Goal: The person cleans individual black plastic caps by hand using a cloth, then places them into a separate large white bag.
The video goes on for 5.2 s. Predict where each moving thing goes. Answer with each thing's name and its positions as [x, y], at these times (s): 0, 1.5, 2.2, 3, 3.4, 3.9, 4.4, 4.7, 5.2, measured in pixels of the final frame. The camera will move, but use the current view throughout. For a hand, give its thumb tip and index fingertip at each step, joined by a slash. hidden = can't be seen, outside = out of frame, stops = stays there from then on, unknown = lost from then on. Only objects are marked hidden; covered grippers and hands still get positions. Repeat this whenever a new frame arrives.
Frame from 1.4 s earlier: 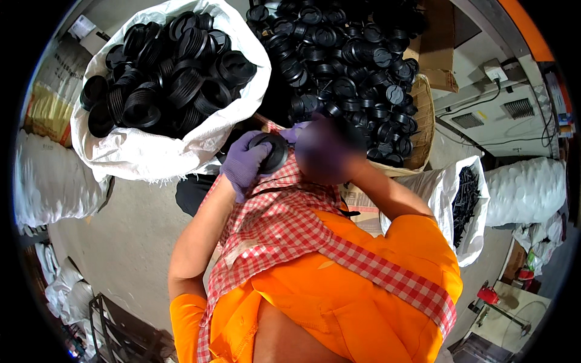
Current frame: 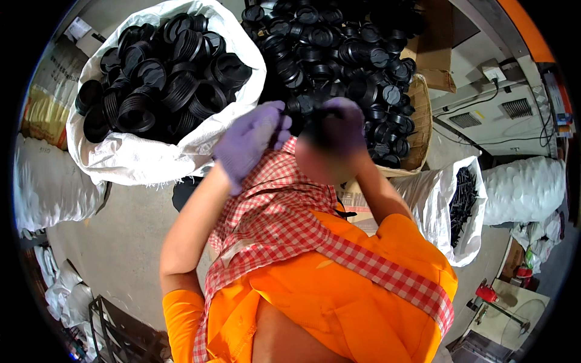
black plastic cap: hidden [268, 157] [147, 66] [147, 66] [147, 66] hidden hidden hidden hidden
black plastic cap: hidden hidden [331, 86] [269, 161] [241, 153] [142, 75] [127, 78] [120, 80] [120, 80]
black plastic cap: hidden hidden hidden hidden hidden hidden [330, 83] [259, 121] [270, 155]
left hand: [271, 113]/[281, 107] [254, 163]/[269, 131] [250, 144]/[241, 112] [261, 167]/[265, 153] [249, 157]/[252, 128] [144, 84]/[138, 43] [203, 74]/[169, 44] [271, 136]/[273, 115] [267, 162]/[266, 134]
right hand: [327, 116]/[328, 111] [286, 119]/[281, 112] [338, 94]/[336, 88] [288, 173]/[284, 167] [292, 141]/[287, 143] [328, 111]/[328, 105] [333, 110]/[330, 110] [290, 147]/[285, 139] [288, 172]/[289, 159]

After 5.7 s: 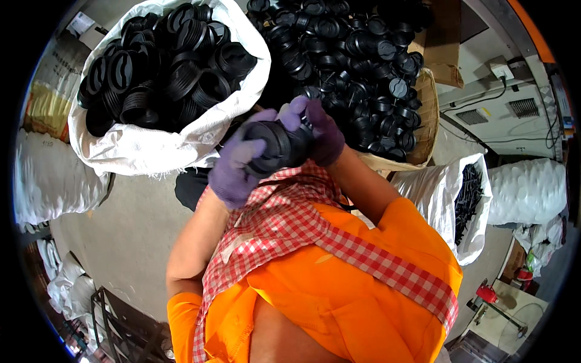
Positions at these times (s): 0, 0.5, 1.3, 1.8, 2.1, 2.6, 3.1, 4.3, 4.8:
black plastic cap: [267, 148] [139, 61] [128, 65] [128, 65] [128, 65] [128, 65] hidden hidden hidden
black plastic cap: hidden hidden [269, 124] [272, 164] [271, 145] [240, 122] hidden hidden hidden
black plastic cap: hidden hidden hidden hidden hidden hidden [337, 110] [258, 153] [271, 150]
small dark hand cutter: hidden hidden hidden hidden hidden hidden hidden [306, 147] [312, 103]
left hand: [258, 145]/[274, 114] [149, 64]/[142, 28] [267, 125]/[272, 106] [263, 158]/[280, 128] [270, 149]/[279, 119] [212, 121]/[227, 82] [141, 64]/[126, 21] [252, 150]/[258, 131] [269, 148]/[272, 119]
right hand: [301, 113]/[296, 132] [328, 110]/[328, 106] [309, 132]/[310, 122] [301, 178]/[293, 172] [294, 126]/[280, 125] [329, 104]/[327, 97] [332, 119]/[333, 113] [294, 186]/[282, 178] [279, 114]/[268, 112]

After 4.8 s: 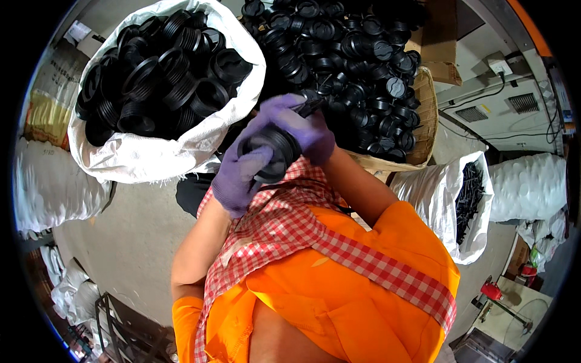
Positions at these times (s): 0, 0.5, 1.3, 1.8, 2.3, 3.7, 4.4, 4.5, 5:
black plastic cap: [269, 153] [82, 73] [90, 72] [90, 72] [90, 72] hidden hidden hidden hidden
black plastic cap: hidden hidden [299, 68] [284, 107] [267, 152] [123, 83] stops
black plastic cap: hidden hidden hidden hidden hidden [319, 85] [280, 137] [273, 145] [267, 186]
small dark hand cutter: [309, 106] hidden hidden [296, 154] hidden hidden hidden [326, 149] [297, 154]
left hand: [267, 152]/[269, 123] [84, 84]/[70, 64] [279, 125]/[279, 104] [262, 163]/[275, 137] [275, 160]/[284, 124] [237, 104]/[235, 79] [265, 142]/[275, 117] [261, 147]/[272, 119] [266, 170]/[274, 139]
right hand: [276, 118]/[265, 116] [290, 67]/[290, 64] [285, 155]/[279, 146] [295, 158]/[287, 151] [293, 117]/[284, 133] [327, 95]/[330, 76] [309, 136]/[301, 121] [318, 129]/[310, 117] [291, 169]/[272, 148]

